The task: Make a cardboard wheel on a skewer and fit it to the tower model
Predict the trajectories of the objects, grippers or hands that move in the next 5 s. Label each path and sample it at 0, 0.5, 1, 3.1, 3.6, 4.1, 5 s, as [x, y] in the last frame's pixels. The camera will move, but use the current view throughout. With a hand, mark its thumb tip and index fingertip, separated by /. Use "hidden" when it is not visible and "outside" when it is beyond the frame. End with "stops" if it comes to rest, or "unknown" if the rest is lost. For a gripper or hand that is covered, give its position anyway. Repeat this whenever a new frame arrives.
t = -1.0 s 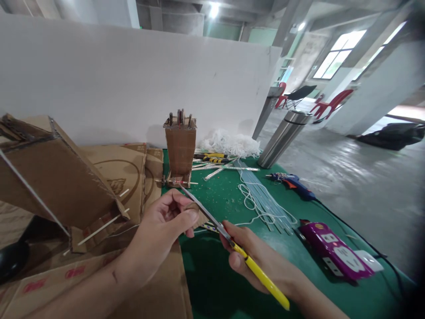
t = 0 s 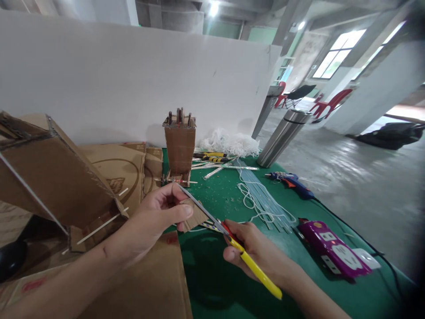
scissors with red and yellow handles: [230, 238] [230, 240] [230, 239] [205, 235] stops
left hand: [195, 207]/[184, 207] [197, 215]/[188, 212] [195, 215]/[189, 214] [191, 278]/[193, 276] [191, 282]/[195, 279] stops
right hand: [224, 254]/[235, 250] [219, 254]/[231, 249] [213, 250]/[235, 247] unknown

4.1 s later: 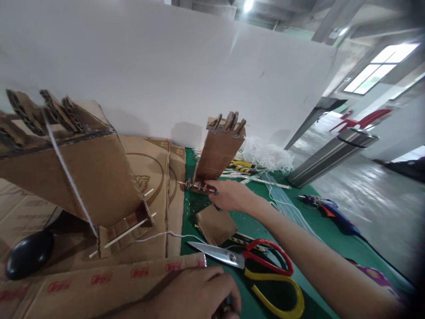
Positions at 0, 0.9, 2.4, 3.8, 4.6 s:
left hand: [228, 315]/[234, 314] outside/[234, 318] [223, 315]/[231, 314] [247, 280]/[233, 266] [246, 279]/[238, 271]
right hand: [211, 194]/[207, 186] [201, 200]/[199, 202] [241, 145]/[242, 147] [240, 271]/[244, 288] [239, 274]/[243, 284]

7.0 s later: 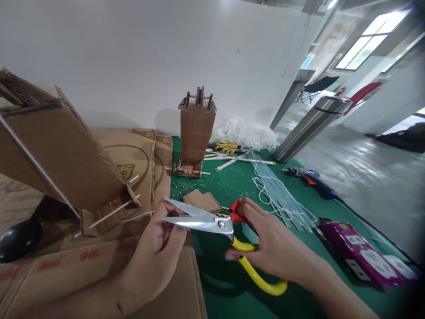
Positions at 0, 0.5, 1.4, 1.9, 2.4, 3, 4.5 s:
scissors with red and yellow handles: [231, 228] [232, 227] [232, 227] [232, 226] [233, 224] [234, 222] [237, 244]
left hand: [182, 217]/[185, 223] [184, 219]/[185, 223] [183, 219]/[185, 223] [184, 216]/[187, 218] [186, 216]/[188, 215] [187, 217]/[185, 216] [193, 211]/[184, 221]
right hand: [221, 255]/[232, 225] [223, 252]/[235, 228] [224, 248]/[233, 224] [223, 248]/[231, 224] [224, 249]/[233, 224] [227, 247]/[239, 224] [245, 269]/[233, 262]

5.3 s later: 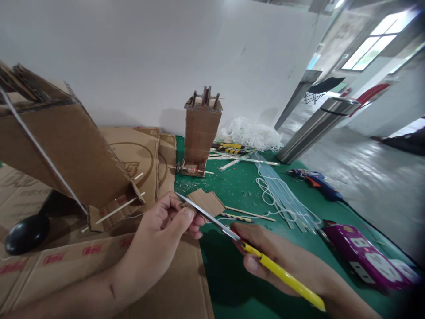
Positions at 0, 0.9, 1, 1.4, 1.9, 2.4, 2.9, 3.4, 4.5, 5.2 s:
scissors with red and yellow handles: [242, 243] [246, 242] [246, 242] [249, 243] [248, 243] [248, 242] [250, 244] [251, 242] [250, 242] [252, 238]
small cardboard disc: [189, 208] [189, 209] [189, 209] [191, 213] [191, 212] [191, 213] [192, 216] [194, 215] stops
left hand: [199, 208]/[185, 215] [198, 213]/[190, 220] [198, 212]/[189, 219] [197, 215]/[187, 220] [198, 217]/[185, 219] [198, 216]/[185, 220] [199, 222]/[187, 224] [200, 219]/[188, 220] [203, 217]/[194, 220] [199, 218]/[192, 221]
right hand: [240, 261]/[242, 258] [236, 260]/[253, 256] [235, 260]/[252, 256] [250, 264]/[246, 258] [247, 260]/[249, 260] [245, 260]/[250, 259] [240, 264]/[258, 258] [254, 266]/[245, 252] [242, 264]/[254, 257] [252, 258]/[255, 256]

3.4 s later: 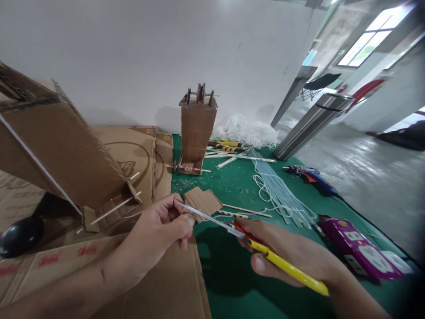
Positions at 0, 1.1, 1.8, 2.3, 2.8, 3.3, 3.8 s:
right hand: [248, 262]/[241, 249] [237, 261]/[250, 253] [247, 255]/[251, 253] [245, 260]/[241, 253] [245, 259]/[246, 256] [241, 260]/[252, 255] [242, 262]/[252, 254]

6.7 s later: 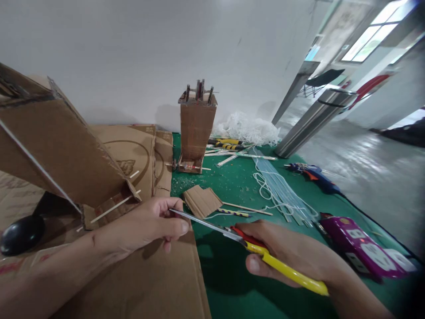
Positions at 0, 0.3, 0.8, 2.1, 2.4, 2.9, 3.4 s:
small cardboard disc: [181, 217] [183, 220] [182, 230] [186, 213] stops
left hand: [194, 229]/[178, 226] [195, 231]/[179, 227] [194, 242]/[177, 236] [197, 220]/[187, 223] [196, 218]/[190, 224] [195, 227]/[190, 228] [198, 223]/[190, 225]
right hand: [240, 260]/[245, 256] [235, 264]/[247, 256] [253, 277]/[250, 264] unknown

